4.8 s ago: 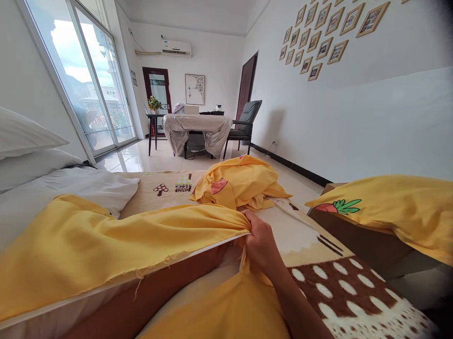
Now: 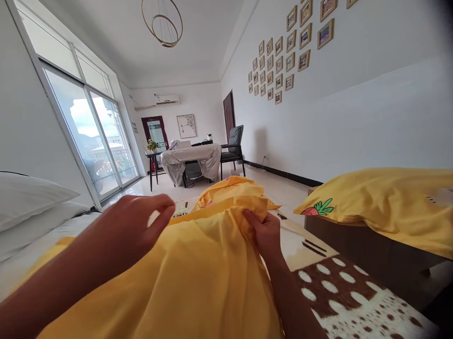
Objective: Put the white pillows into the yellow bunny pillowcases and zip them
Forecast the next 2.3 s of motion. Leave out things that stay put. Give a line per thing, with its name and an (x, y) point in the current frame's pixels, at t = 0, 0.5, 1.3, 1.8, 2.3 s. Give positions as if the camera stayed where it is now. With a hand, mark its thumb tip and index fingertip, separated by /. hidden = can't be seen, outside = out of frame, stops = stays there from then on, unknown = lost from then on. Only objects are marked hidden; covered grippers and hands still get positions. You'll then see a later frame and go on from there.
yellow pillowcase: (177, 282) (194, 273) (178, 254) (178, 262) (180, 274)
left hand: (183, 207)/(179, 209) (252, 218)/(232, 215) (198, 173)/(192, 181) (222, 179)/(208, 185) (251, 197)/(238, 202)
right hand: (244, 211)/(247, 217) (254, 203)/(251, 215) (239, 218)/(242, 228) (225, 217)/(224, 220) (233, 216)/(233, 222)

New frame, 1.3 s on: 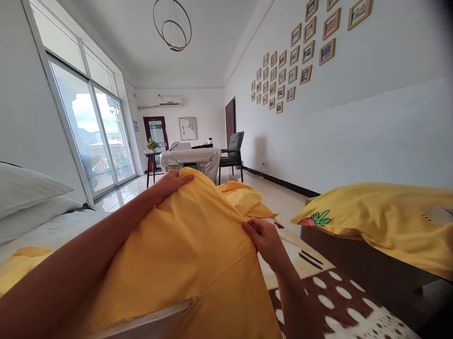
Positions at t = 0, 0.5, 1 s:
yellow pillowcase: (173, 259) (173, 268) (175, 281)
left hand: (200, 175)/(193, 184) (223, 184)/(209, 189) (253, 204)/(238, 209)
right hand: (239, 225)/(240, 235) (224, 222)/(222, 226) (233, 222)/(232, 228)

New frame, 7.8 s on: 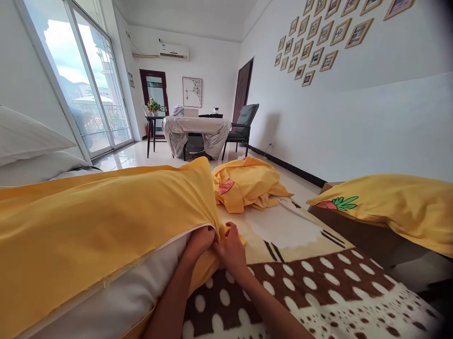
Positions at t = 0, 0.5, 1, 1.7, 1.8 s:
yellow pillowcase: (113, 226) (118, 222) (122, 224) (120, 227) (120, 227)
white pillow: hidden (129, 300) (132, 307) (127, 312) (128, 313)
right hand: (217, 239)/(223, 228) (236, 246)/(232, 244) (227, 243)/(224, 234) (230, 244)/(225, 240) (232, 242)/(226, 242)

